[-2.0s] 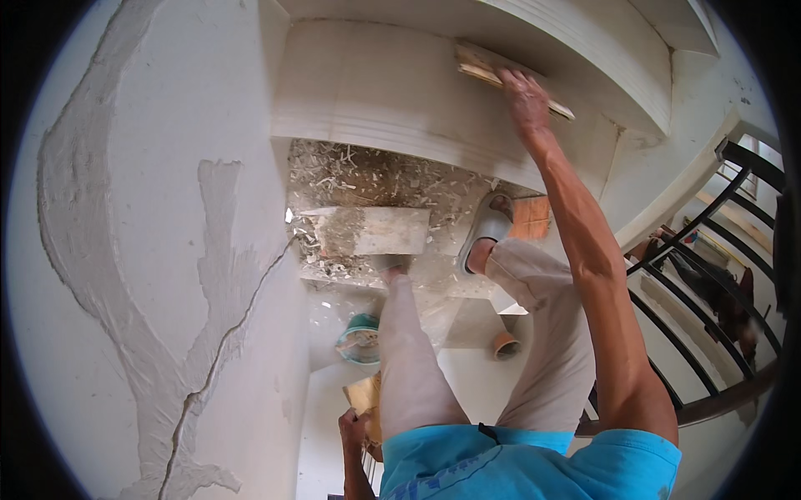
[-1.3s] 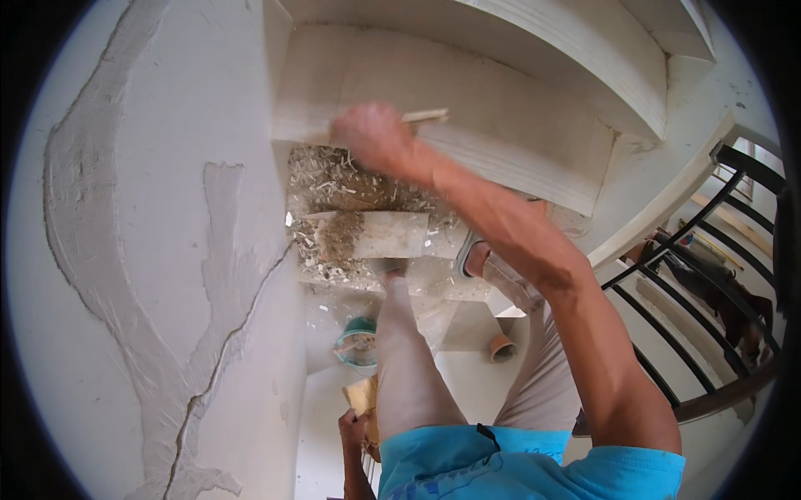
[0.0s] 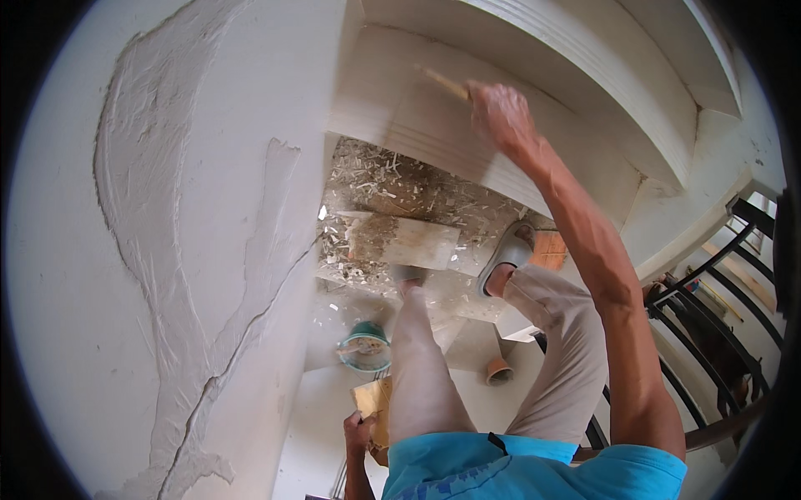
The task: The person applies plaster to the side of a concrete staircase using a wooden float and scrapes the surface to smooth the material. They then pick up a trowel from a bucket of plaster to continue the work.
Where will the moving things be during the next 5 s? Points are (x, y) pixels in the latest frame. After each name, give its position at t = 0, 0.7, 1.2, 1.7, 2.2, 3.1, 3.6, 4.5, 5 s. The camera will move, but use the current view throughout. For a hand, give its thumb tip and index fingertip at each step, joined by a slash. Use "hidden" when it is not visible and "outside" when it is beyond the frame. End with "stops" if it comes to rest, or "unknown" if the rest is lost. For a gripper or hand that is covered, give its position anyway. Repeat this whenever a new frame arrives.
dusty plywood scraper board: (473, 97) (398, 225) (466, 205) (593, 196) (614, 186) (625, 187) (626, 191) (596, 268) (582, 262)
yellow splintered plywood piece: (374, 405) (375, 408) (365, 401) (356, 401) (357, 406) (357, 401) (357, 401) (350, 395) (330, 394)
left hand: (375, 417)/(369, 423) (378, 419)/(376, 421) (369, 414)/(358, 422) (359, 414)/(354, 415) (357, 418)/(352, 420) (353, 411)/(350, 409) (354, 411)/(350, 410) (345, 407)/(342, 400) (323, 404)/(320, 397)
right hand: (483, 100)/(476, 99) (397, 230)/(394, 224) (466, 210)/(460, 205) (601, 207)/(596, 188) (619, 195)/(616, 180) (628, 196)/(625, 180) (629, 201)/(625, 186) (599, 275)/(602, 258) (581, 273)/(579, 271)

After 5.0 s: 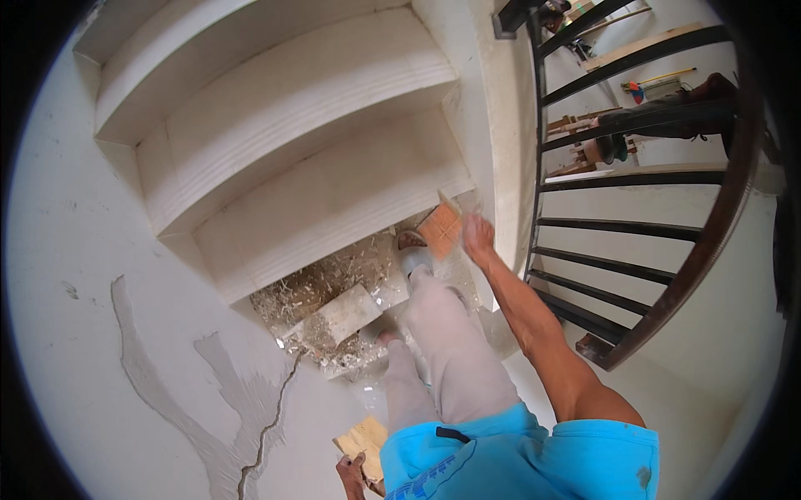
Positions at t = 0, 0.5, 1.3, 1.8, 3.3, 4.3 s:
dusty plywood scraper board: (461, 215) (504, 278) (671, 246) (672, 241) (666, 227) (569, 234)
yellow splintered plywood piece: (364, 446) (337, 428) (344, 428) (344, 426) (354, 420) (435, 444)
left hand: (362, 456)/(359, 453) (339, 435)/(339, 441) (341, 437)/(338, 433) (343, 432)/(337, 427) (354, 428)/(351, 424) (427, 451)/(425, 447)
right hand: (467, 223)/(467, 222) (520, 286)/(522, 274) (698, 253)/(690, 215) (698, 254)/(694, 212) (689, 233)/(688, 199) (573, 223)/(567, 189)

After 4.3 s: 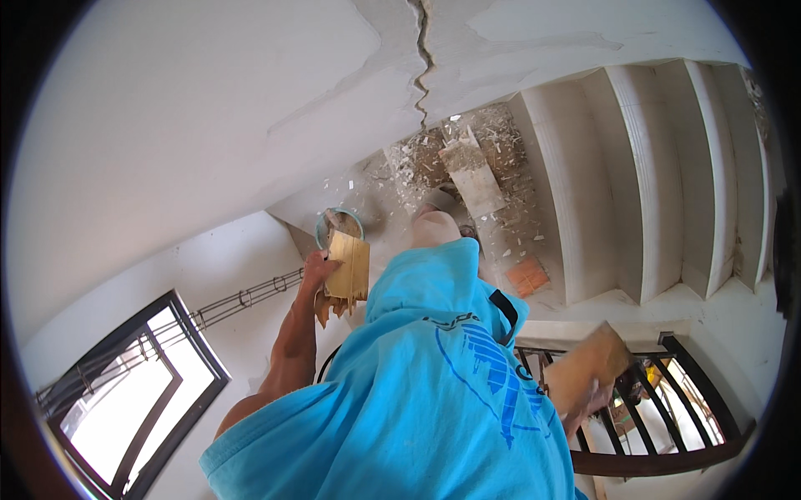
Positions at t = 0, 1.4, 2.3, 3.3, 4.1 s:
dusty plywood scraper board: (586, 372) (552, 322) (531, 265) (522, 230) (496, 178)
yellow splintered plywood piece: (347, 271) (355, 307) (331, 261) (293, 286) (302, 290)
left hand: (339, 263)/(336, 258) (347, 302)/(345, 297) (322, 256)/(322, 252) (287, 283)/(282, 281) (295, 287)/(294, 284)
right hand: (599, 374)/(607, 369) (564, 320)/(565, 313) (540, 269)/(547, 258) (522, 234)/(527, 229) (493, 186)/(500, 176)

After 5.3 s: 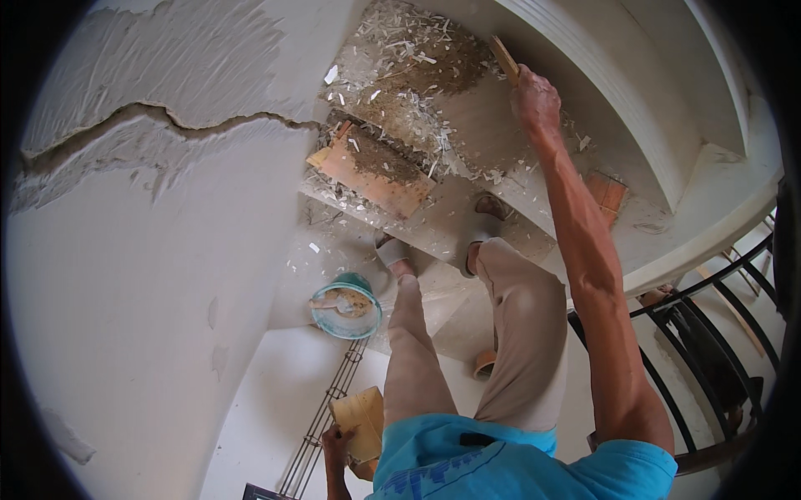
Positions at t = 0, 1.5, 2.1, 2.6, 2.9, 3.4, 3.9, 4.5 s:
dusty plywood scraper board: (513, 72) (594, 225) (604, 228) (588, 224) (601, 257) (604, 255) (535, 177) (597, 266)
yellow splintered plywood piece: (359, 426) (345, 411) (325, 407) (315, 399) stops
reddish-orange square board: (605, 197) (605, 197) (590, 192) (470, 129) stops
left hand: (353, 433)/(351, 428) (339, 420)/(337, 416) (319, 414)/(317, 405) (306, 403)/(304, 397) stops
right hand: (524, 85)/(520, 78) (595, 240)/(603, 226) (600, 234)/(601, 233) (583, 240)/(592, 227) (592, 268)/(598, 266) (600, 264)/(603, 261) (536, 198)/(541, 183) (587, 277)/(594, 272)

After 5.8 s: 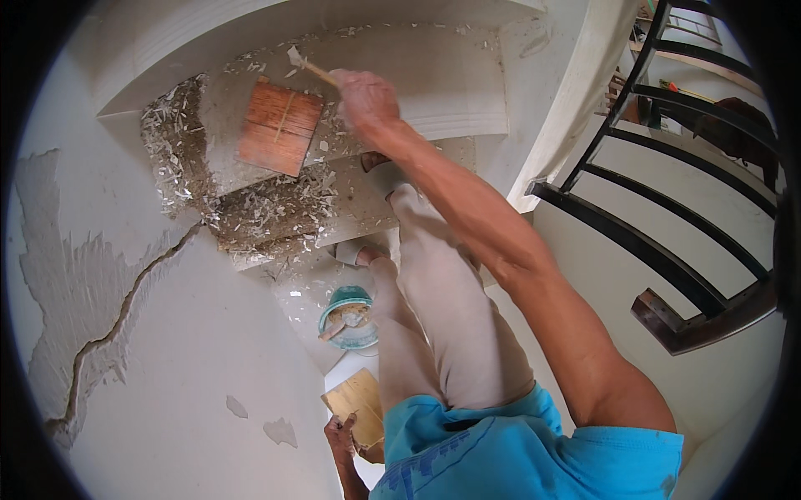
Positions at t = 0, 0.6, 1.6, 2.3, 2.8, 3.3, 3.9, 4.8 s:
dusty plywood scraper board: (333, 81) (504, 87) (495, 55) (443, 50) (316, 88) (508, 78) (488, 53) (396, 58)
yellow splintered plywood piece: (357, 409) (359, 411) (358, 411) (358, 410) (358, 405) (364, 406) (366, 407) (376, 408)
left hand: (353, 417)/(350, 412) (356, 420)/(353, 414) (352, 420)/(349, 415) (355, 418)/(352, 413) (353, 415)/(351, 409) (360, 417)/(359, 411) (364, 416)/(360, 410) (375, 417)/(372, 413)
right hand: (347, 97)/(340, 79) (498, 98)/(503, 92) (488, 65)/(493, 63) (450, 64)/(443, 48) (334, 95)/(320, 76) (506, 95)/(509, 90) (482, 66)/(486, 57) (394, 62)/(384, 48)

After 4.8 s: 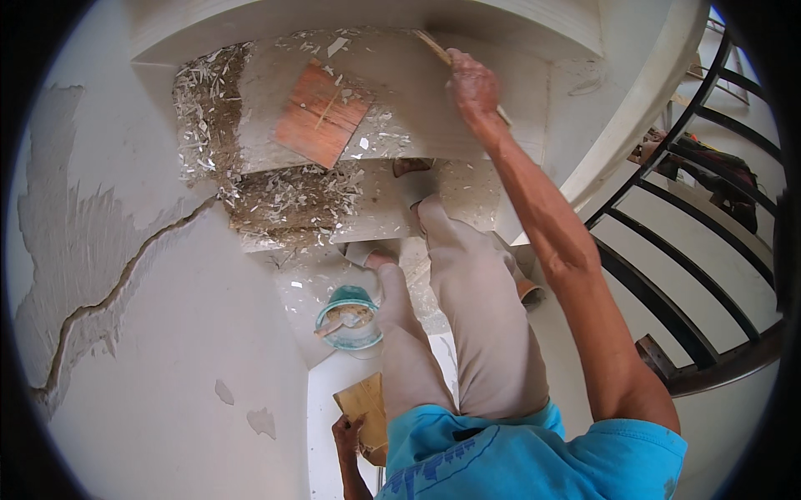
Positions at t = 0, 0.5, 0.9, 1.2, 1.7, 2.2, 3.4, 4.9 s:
dusty plywood scraper board: (458, 70) (399, 76) (459, 93) (324, 164) (404, 71) (370, 86) (348, 73) (437, 57)
reddish-orange square board: (322, 114) (322, 114) (322, 114) (303, 175) (341, 170) stops
right hand: (455, 73)/(448, 57) (405, 82)/(392, 59) (462, 107)/(463, 99) (306, 174)/(318, 158) (406, 88)/(408, 80) (396, 101)/(375, 82) (346, 68)/(335, 59) (445, 60)/(427, 43)

